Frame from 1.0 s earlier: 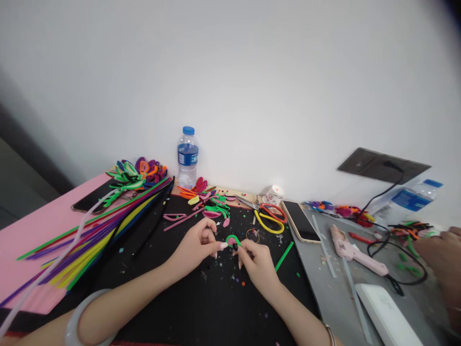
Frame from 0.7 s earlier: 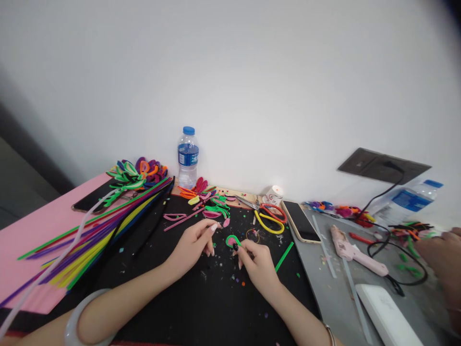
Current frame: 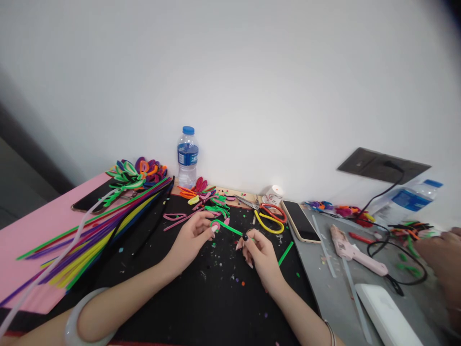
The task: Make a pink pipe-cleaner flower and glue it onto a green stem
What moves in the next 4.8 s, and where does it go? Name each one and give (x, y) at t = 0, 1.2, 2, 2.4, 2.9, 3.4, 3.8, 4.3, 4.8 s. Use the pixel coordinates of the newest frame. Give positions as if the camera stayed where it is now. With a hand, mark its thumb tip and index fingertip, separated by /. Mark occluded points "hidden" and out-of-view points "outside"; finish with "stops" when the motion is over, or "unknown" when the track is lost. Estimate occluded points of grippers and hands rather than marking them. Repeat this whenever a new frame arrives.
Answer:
green pipe cleaner: (231, 229) (232, 224) (243, 256) (237, 232) (231, 224) (242, 248) (245, 267) (240, 240) (231, 221)
left hand: (217, 227)/(215, 218) (215, 222)/(211, 216) (227, 241)/(226, 233) (218, 227)/(216, 220) (215, 222)/(212, 217) (224, 237)/(223, 228) (229, 248)/(230, 237) (222, 231)/(220, 222) (213, 221)/(211, 215)
right hand: (245, 235)/(244, 246) (249, 232)/(246, 239) (231, 259)/(223, 245) (233, 260)/(231, 270) (254, 245)/(253, 256) (233, 252)/(232, 248) (229, 256)/(233, 258) (235, 254)/(238, 260) (251, 235)/(256, 255)

